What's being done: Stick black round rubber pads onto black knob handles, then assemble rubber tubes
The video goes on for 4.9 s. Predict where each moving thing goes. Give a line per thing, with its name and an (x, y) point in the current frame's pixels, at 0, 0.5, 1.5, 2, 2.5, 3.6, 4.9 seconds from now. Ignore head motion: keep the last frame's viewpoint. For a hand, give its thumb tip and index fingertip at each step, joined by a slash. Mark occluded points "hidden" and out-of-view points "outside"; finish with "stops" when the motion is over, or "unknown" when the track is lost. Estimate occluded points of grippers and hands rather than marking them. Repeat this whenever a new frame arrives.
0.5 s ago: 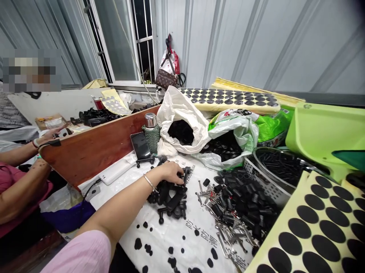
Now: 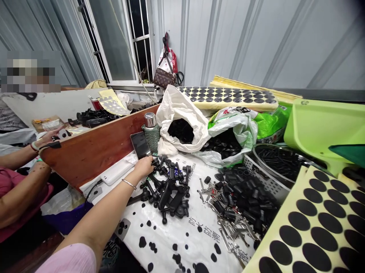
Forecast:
black knob handle: (153, 162) (178, 196) (200, 269) outside outside outside (202, 269)
black round rubber pad: hidden outside outside outside outside outside (205, 268)
left hand: (157, 161)/(155, 158) (179, 200)/(177, 189) outside/(210, 252) outside/(214, 256) outside/(215, 253) outside/(220, 256) (200, 270)/(206, 248)

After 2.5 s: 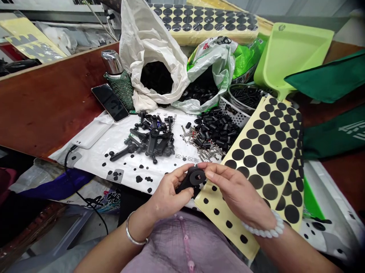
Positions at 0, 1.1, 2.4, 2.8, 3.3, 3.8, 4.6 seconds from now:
black knob handle: (188, 180) (190, 179) (188, 177) (183, 200) (185, 163) (180, 162) (180, 162)
black round rubber pad: (197, 177) (199, 175) (190, 175) (193, 188) hidden hidden hidden
black round rubber pad: hidden hidden (248, 195) (248, 195) (248, 195) (248, 195) (273, 212)
left hand: (195, 191)/(197, 165) (197, 189)/(201, 165) (187, 176)/(190, 165) (192, 177)/(194, 177) (202, 164)/(193, 163) (243, 209)/(243, 181) (211, 168)/(214, 157)
right hand: (206, 169)/(204, 179) (205, 168)/(202, 173) (199, 179)/(211, 155) (196, 176)/(185, 175) (254, 194)/(253, 186) (255, 195)/(249, 190) (291, 224)/(290, 221)

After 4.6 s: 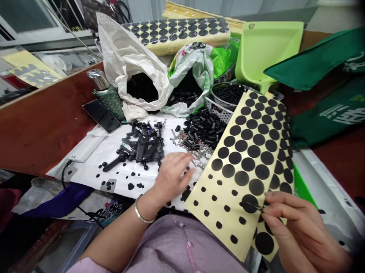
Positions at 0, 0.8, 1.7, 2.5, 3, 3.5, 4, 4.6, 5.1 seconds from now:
black knob handle: hidden (142, 141) (184, 164) (187, 174) (187, 175) (186, 177) (186, 176) (187, 172) (187, 176)
black round rubber pad: (255, 206) (235, 194) (209, 173) (197, 172) (197, 173) (196, 172) (194, 172) (190, 170) (190, 172)
left hand: (195, 169)/(197, 157) (144, 139)/(145, 135) (185, 171)/(180, 153) (191, 181)/(190, 163) (191, 182)/(191, 164) (193, 180)/(191, 165) (191, 177)/(190, 166) (185, 173)/(186, 165) (183, 172)/(187, 167)
right hand: (270, 217)/(268, 214) (250, 202)/(248, 202) (218, 165)/(214, 167) (203, 165)/(201, 165) (202, 164)/(202, 168) (201, 166)/(200, 169) (200, 166)/(200, 171) (202, 176)/(194, 165) (203, 176)/(196, 167)

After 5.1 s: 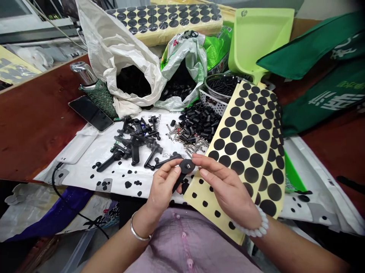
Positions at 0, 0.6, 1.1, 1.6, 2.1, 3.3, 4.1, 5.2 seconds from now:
black round rubber pad: (187, 166) (192, 169) (190, 176) (188, 168) stops
left hand: (180, 166)/(183, 161) (191, 178)/(188, 162) (184, 173)/(181, 157) stops
right hand: (200, 169)/(193, 161) (198, 164)/(199, 166) (200, 185)/(195, 190) (194, 163)/(198, 170) (194, 162)/(197, 168) (194, 168)/(197, 173) stops

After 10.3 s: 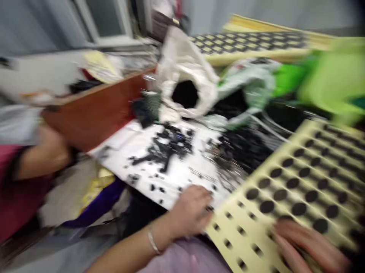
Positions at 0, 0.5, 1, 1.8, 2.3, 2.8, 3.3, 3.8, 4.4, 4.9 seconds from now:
black knob handle: (167, 158) (167, 158) (167, 158) (167, 158) (171, 154) (186, 177) (207, 196) (208, 204) (210, 206) (211, 207)
black round rubber pad: hidden (312, 265) (311, 266) outside (293, 262) (259, 232) (230, 207) (228, 208) stops
left hand: (224, 237)/(234, 227) (235, 226)/(247, 211) outside/(296, 242) outside/(294, 241) (177, 160)/(173, 147) (193, 173)/(192, 172) (213, 208)/(213, 187) (216, 217)/(217, 189) (221, 220)/(219, 191) (222, 218)/(219, 191)

